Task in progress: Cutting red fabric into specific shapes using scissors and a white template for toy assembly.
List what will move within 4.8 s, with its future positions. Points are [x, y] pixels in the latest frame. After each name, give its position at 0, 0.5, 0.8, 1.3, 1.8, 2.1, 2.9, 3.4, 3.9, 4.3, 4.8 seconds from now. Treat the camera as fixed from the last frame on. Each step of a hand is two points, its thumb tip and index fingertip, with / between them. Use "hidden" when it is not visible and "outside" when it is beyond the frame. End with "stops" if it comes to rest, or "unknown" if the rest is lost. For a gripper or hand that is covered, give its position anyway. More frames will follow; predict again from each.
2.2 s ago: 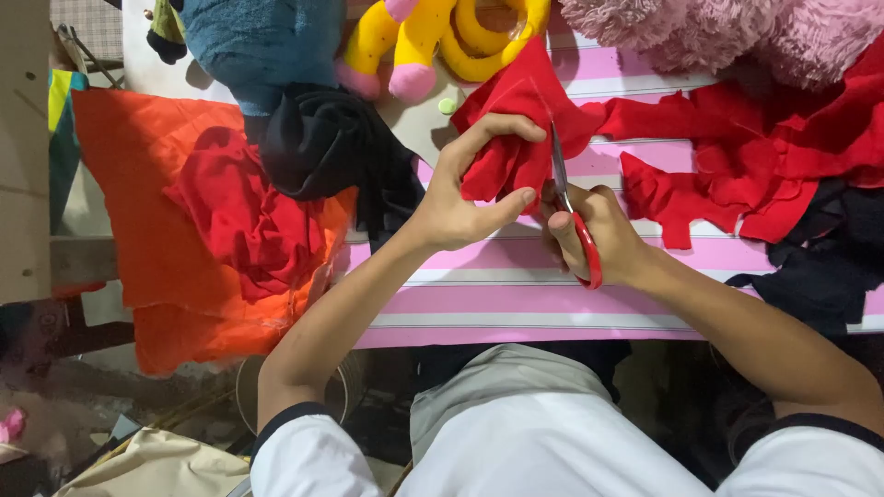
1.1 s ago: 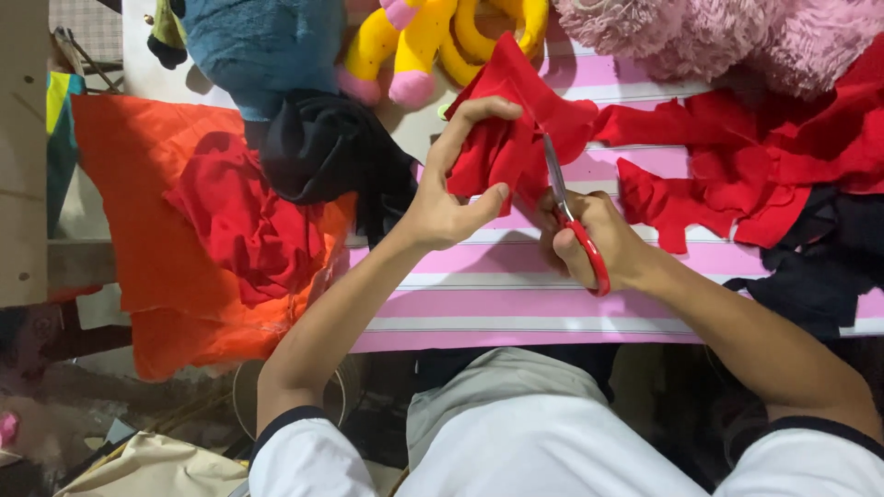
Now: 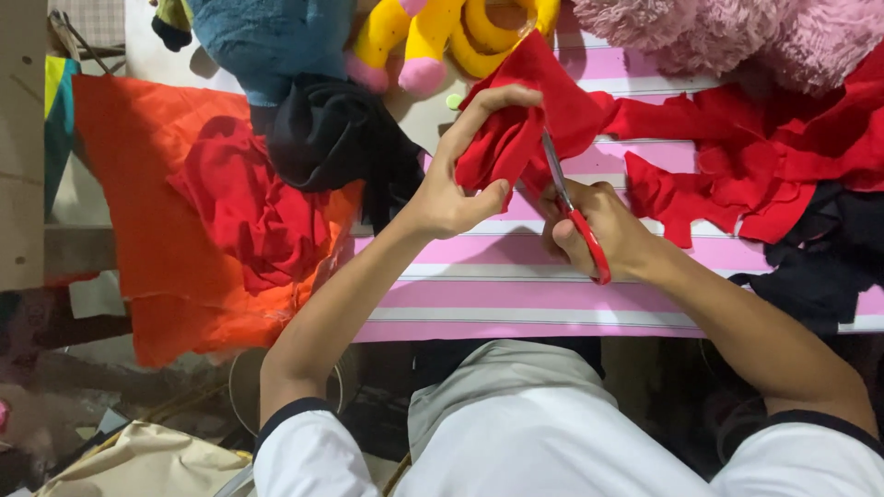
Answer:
long ragged red fabric piece: [529, 124] [532, 124] [539, 125] [547, 128] [549, 124] [538, 122] [532, 128] stops
left hand: [516, 187]/[528, 103] [510, 191]/[538, 107] [516, 190]/[543, 109] [517, 194]/[555, 99] [528, 182]/[546, 91] [530, 135]/[530, 98] [531, 144]/[537, 100] stops
right hand: [556, 225]/[558, 234] [557, 231]/[558, 225] [561, 224]/[557, 226] [564, 214]/[557, 235] [561, 205]/[562, 226] [566, 207]/[562, 220] [560, 210]/[562, 231] [560, 208]/[555, 227] [554, 210]/[553, 232] stops

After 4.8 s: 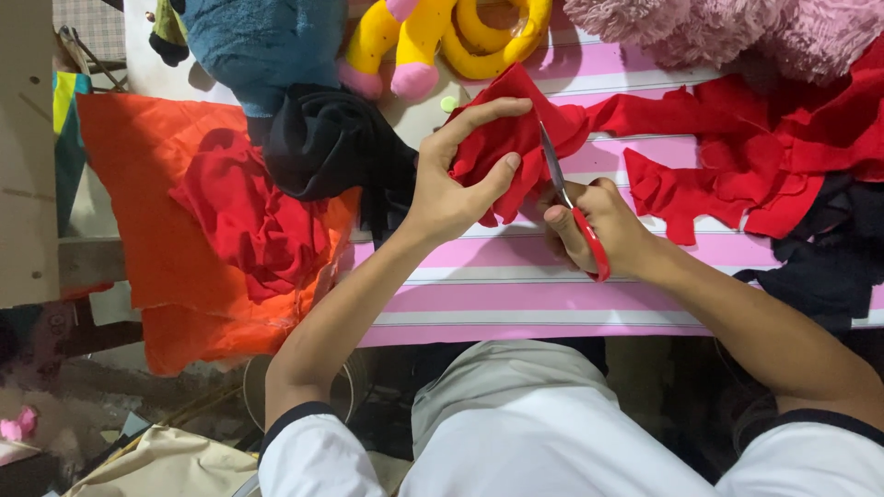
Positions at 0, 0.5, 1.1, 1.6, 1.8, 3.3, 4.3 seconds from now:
left hand: [517, 153]/[525, 98] [512, 154]/[511, 96] [517, 162]/[522, 100] [526, 172]/[535, 104] [528, 176]/[542, 110] [536, 182]/[538, 108] [530, 179]/[534, 103]
right hand: [543, 211]/[556, 245] [550, 243]/[560, 234] [556, 249]/[561, 240] [557, 247]/[547, 237] [557, 247]/[548, 237] [561, 222]/[556, 242] [562, 221]/[549, 230]

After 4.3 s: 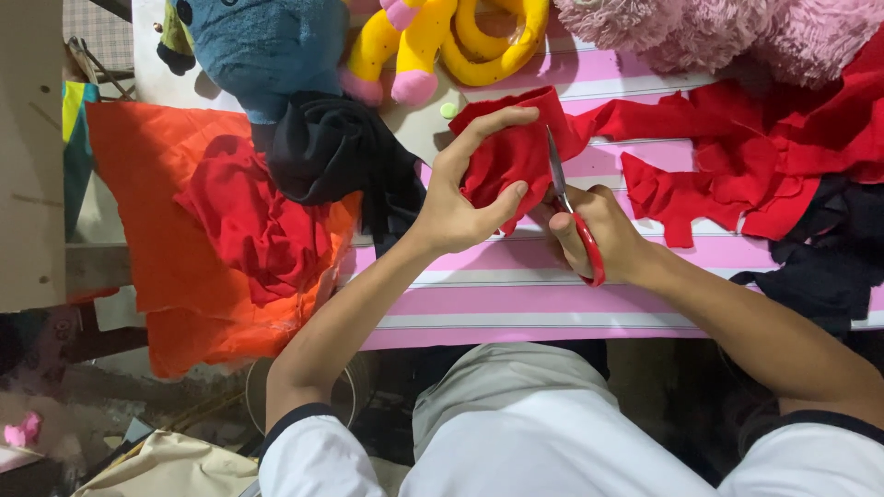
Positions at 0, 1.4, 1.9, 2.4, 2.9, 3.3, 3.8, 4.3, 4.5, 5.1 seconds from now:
red-handled scissors: [566, 204] [567, 204] [567, 202] [568, 205] [564, 208] [577, 197] [598, 193] [630, 175] [640, 171] [639, 153]
long ragged red fabric piece: [521, 152] [521, 150] [521, 151] [521, 153] [520, 138] [533, 140] [536, 148] [555, 153] stops
left hand: [526, 181]/[528, 108] [521, 185]/[530, 107] [523, 185]/[532, 108] [521, 189]/[532, 110] [495, 151]/[504, 75] [518, 160]/[508, 71] [475, 124]/[467, 67] [507, 141]/[512, 97] [525, 167]/[517, 101] [528, 164]/[544, 129]
right hand: [559, 222]/[547, 233] [559, 225]/[547, 237] [556, 217]/[550, 236] [554, 218]/[547, 233] [535, 232]/[537, 224] [515, 209]/[529, 206] [545, 189]/[548, 202] [585, 169]/[575, 165] [594, 164]/[584, 154] [598, 143]/[587, 136]

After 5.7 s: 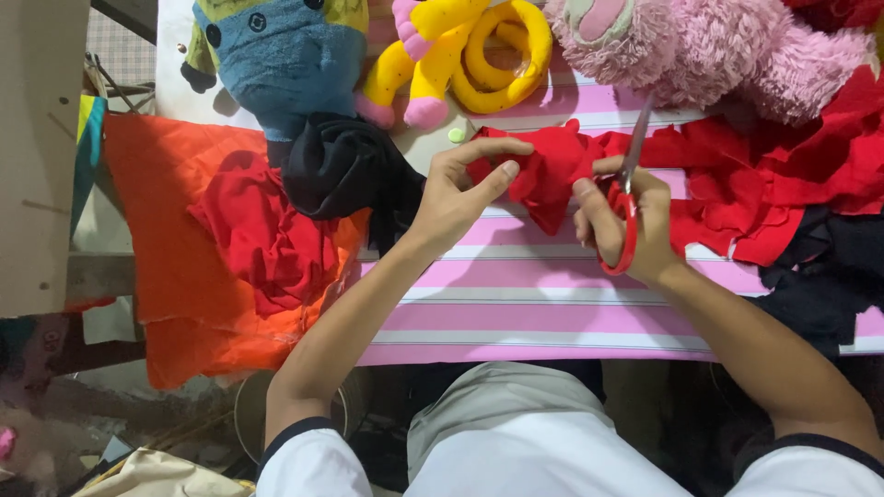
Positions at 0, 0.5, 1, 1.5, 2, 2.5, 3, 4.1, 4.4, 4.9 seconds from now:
red-handled scissors: [626, 191] [587, 240] [586, 217] [586, 211] [592, 208] [606, 216] [620, 216] [622, 207] [626, 207] [619, 207]
long ragged red fabric piece: [551, 170] [528, 169] [535, 207] [526, 205] [525, 199] [532, 183] [545, 171] [554, 174] [556, 175] [545, 164]
left hand: [520, 165]/[533, 139] [491, 186]/[510, 121] [525, 211]/[544, 167] [518, 213]/[548, 148] [520, 201]/[548, 130] [491, 185]/[502, 128] [482, 127]/[492, 99] [507, 194]/[539, 183] [507, 188]/[540, 177] [522, 178]/[535, 149]
right hand: [579, 182]/[581, 173] [544, 234]/[538, 210] [543, 217]/[539, 172] [544, 218]/[532, 185] [543, 208]/[543, 183] [559, 198]/[566, 192] [576, 192]/[594, 184] [580, 176]/[584, 166] [584, 176]/[588, 166] [577, 182]/[584, 171]

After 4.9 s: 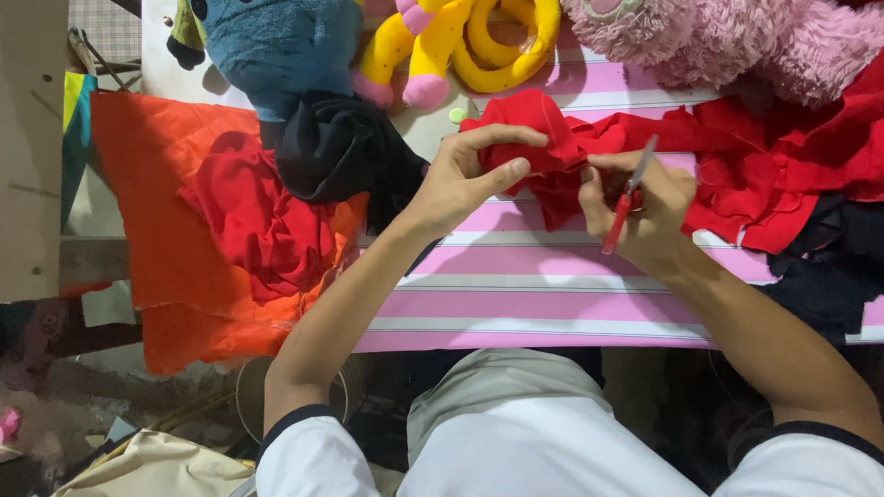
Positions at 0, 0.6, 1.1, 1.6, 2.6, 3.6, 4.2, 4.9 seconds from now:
red-handled scissors: [628, 195] [566, 237] [575, 222] [578, 219] [581, 214] [575, 219] stops
long ragged red fabric piece: [552, 149] [538, 137] [539, 140] [537, 140] [541, 143] [533, 142] stops
left hand: [528, 164]/[543, 133] [513, 149]/[506, 89] [509, 157]/[519, 98] [506, 158]/[517, 98] [510, 159]/[521, 104] [509, 152]/[516, 98] stops
right hand: [585, 167]/[593, 156] [554, 284]/[552, 254] [552, 258]/[556, 230] [553, 253]/[550, 213] [555, 251]/[528, 198] [554, 270]/[544, 217] [555, 249]/[540, 208] [552, 244]/[547, 220]

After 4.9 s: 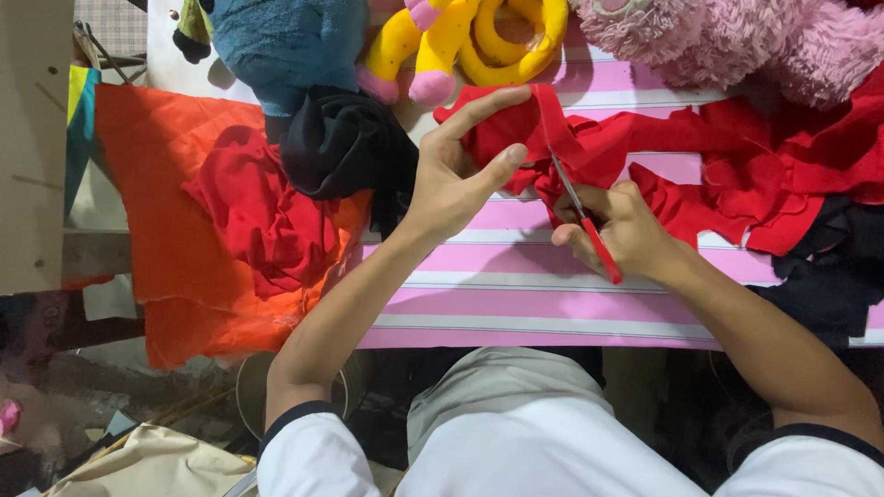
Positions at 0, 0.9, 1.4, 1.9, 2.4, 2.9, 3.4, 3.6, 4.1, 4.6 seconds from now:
right hand: [559, 241]/[553, 218] [568, 247]/[565, 238] [556, 235]/[562, 236] [556, 248]/[567, 235] [557, 251]/[550, 225] [561, 254]/[558, 235] stops

